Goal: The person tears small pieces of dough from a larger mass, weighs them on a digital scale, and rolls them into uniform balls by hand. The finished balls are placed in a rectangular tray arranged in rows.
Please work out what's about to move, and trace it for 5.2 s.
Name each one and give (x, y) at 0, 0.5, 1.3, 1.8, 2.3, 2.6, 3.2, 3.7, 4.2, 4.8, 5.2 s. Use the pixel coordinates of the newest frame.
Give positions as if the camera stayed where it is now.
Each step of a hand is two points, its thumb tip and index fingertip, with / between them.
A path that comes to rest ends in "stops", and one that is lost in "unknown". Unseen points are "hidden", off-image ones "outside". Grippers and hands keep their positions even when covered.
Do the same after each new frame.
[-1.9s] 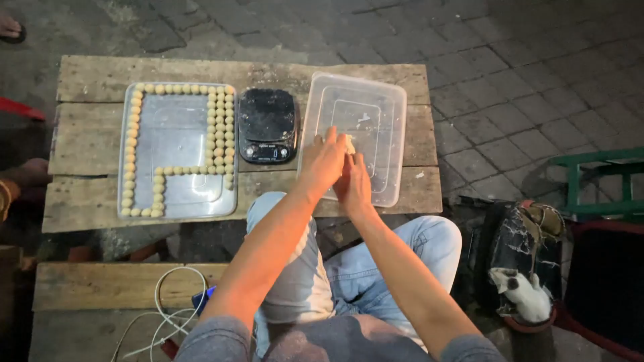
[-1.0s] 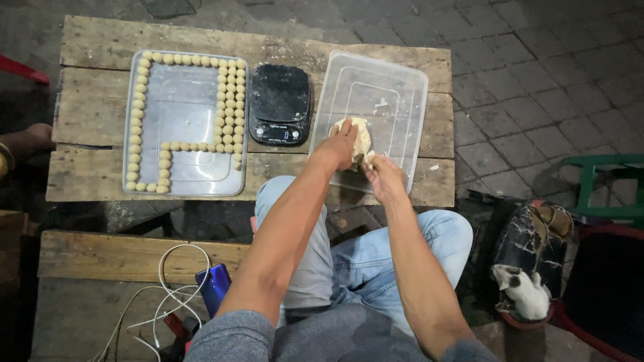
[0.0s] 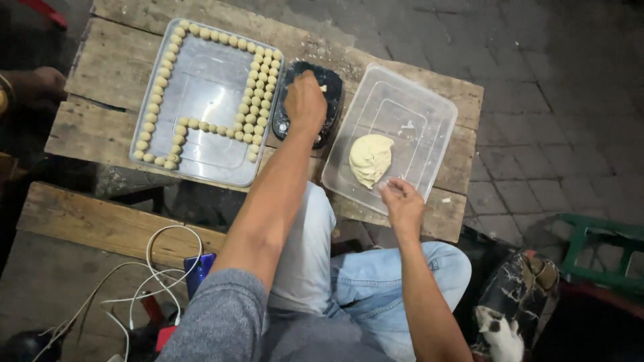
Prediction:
small dough ball: (323, 88) (311, 96) (311, 96) (311, 96) (311, 96) (320, 95) (363, 133) (406, 171) (392, 165) (390, 177) (380, 161)
left hand: (313, 91)/(311, 85) (367, 132)/(367, 133) (393, 164)/(381, 149) (387, 163)/(380, 155) (358, 110)/(364, 110) (316, 93)/(311, 89) (309, 91)/(300, 94) (401, 169)/(407, 169) (398, 170)/(396, 170) (385, 173)/(387, 174) (385, 163)/(384, 157)
right hand: (380, 186)/(390, 179) (365, 177)/(375, 172) (380, 177)/(379, 176) (394, 173)/(398, 172) (389, 193)/(395, 187) (361, 227)/(360, 220) (364, 224)/(363, 219) (405, 175)/(414, 165) (393, 168)/(392, 166) (394, 182)/(403, 173) (377, 171)/(386, 161)

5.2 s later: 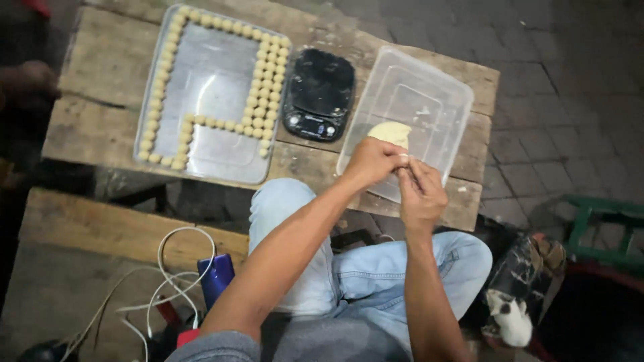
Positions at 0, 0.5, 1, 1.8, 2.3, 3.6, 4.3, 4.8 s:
small dough ball: (404, 157) (422, 160) (427, 157) hidden hidden hidden hidden hidden
left hand: (407, 158)/(405, 152) (420, 156)/(420, 152) (428, 154)/(417, 163) (429, 157)/(437, 159) (402, 137)/(432, 145) (405, 130)/(458, 121) (421, 145)/(466, 147) (418, 144)/(432, 154)
right hand: (401, 168)/(412, 158) (425, 167)/(433, 157) (425, 161)/(433, 157) (424, 154)/(454, 127) (435, 139)/(452, 87) (425, 133)/(443, 81) (419, 133)/(437, 87) (405, 148)/(422, 100)

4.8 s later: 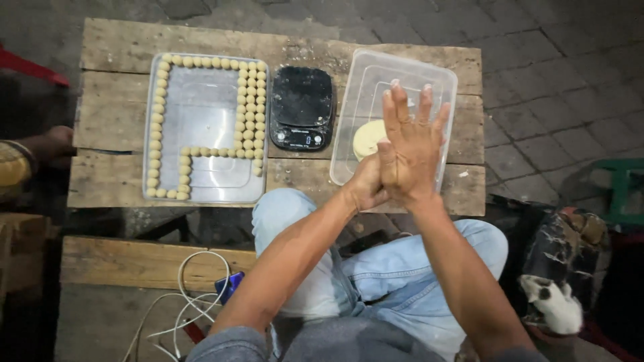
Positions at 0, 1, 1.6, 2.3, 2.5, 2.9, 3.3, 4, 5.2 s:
left hand: (398, 137)/(415, 144) (358, 128)/(361, 126) (257, 187)/(242, 171) (254, 189)/(242, 177) (247, 189)/(236, 176) (357, 151)/(352, 128) (374, 154)/(371, 128) (373, 154)/(380, 133) (394, 165)/(395, 160)
right hand: (376, 143)/(383, 95) (401, 199)/(404, 174) (365, 234)/(359, 228) (364, 232)/(357, 226) (371, 225)/(368, 217) (393, 178)/(398, 170) (378, 174)/(387, 173) (383, 172)/(385, 172) (399, 173)/(406, 159)

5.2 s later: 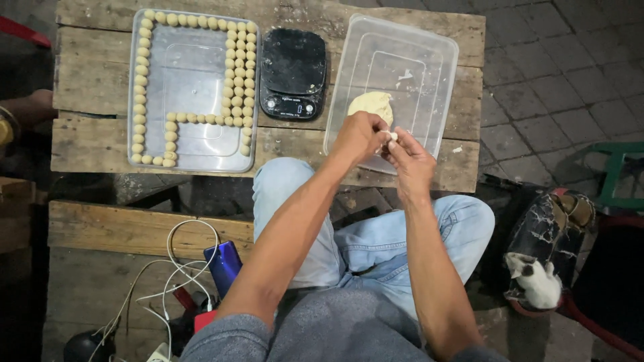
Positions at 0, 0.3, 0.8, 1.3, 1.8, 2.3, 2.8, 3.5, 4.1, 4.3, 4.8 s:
small dough ball: (391, 137) (320, 67) (283, 70) (283, 70) (332, 94) (395, 125) (415, 144) (403, 130) (414, 141) (412, 136) (411, 130)
left hand: (386, 136)/(388, 131) (304, 71)/(314, 62) (319, 72)/(316, 67) (389, 150)/(388, 154) (297, 61)/(295, 56) (400, 128)/(403, 122) (412, 132)/(409, 133) (406, 132)/(402, 134) (412, 132)/(408, 140) (410, 127)/(406, 128) (412, 128)/(412, 118)
right hand: (391, 145)/(399, 131) (403, 166)/(409, 154) (401, 176)/(417, 164) (405, 170)/(411, 165) (392, 179)/(397, 174) (405, 151)/(415, 141) (426, 150)/(428, 140) (405, 142)/(410, 130) (410, 148)/(422, 131) (409, 143)/(421, 135) (414, 137)/(427, 123)

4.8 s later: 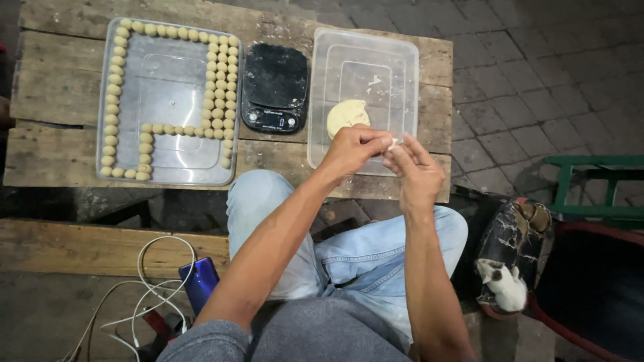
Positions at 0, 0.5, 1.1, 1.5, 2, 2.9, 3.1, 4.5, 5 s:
left hand: (393, 141)/(392, 132) (390, 138)/(387, 141) (375, 143)/(375, 158) (392, 136)/(386, 140) (393, 138)/(389, 146) (374, 137)/(406, 144) (387, 134)/(390, 100) (391, 144)/(416, 148) (390, 148)/(407, 143)
right hand: (394, 150)/(406, 137) (387, 153)/(395, 141) (377, 151)/(381, 149) (394, 150)/(400, 143) (388, 153)/(395, 144) (374, 151)/(388, 95) (391, 128)/(409, 79) (378, 156)/(382, 118) (377, 139)/(388, 98)

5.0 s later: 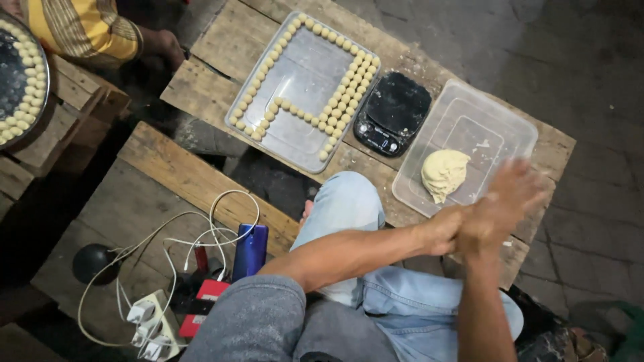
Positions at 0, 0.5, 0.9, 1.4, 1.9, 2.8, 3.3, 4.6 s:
small dough ball: hidden (401, 164) (307, 160) (313, 167) stops
left hand: (484, 210)/(502, 213) (422, 175)/(416, 159) (311, 167)/(307, 152) (316, 173)/(311, 162) (322, 176)/(316, 153) (328, 169)/(319, 144) (443, 192)/(458, 168) (443, 187)/(457, 179)
right hand: (486, 195)/(512, 164) (436, 243)/(448, 229) (410, 239)/(416, 229) (407, 240)/(409, 233) (408, 240)/(410, 232) (425, 232)/(436, 224) (433, 207)/(453, 198) (444, 213)/(444, 207)

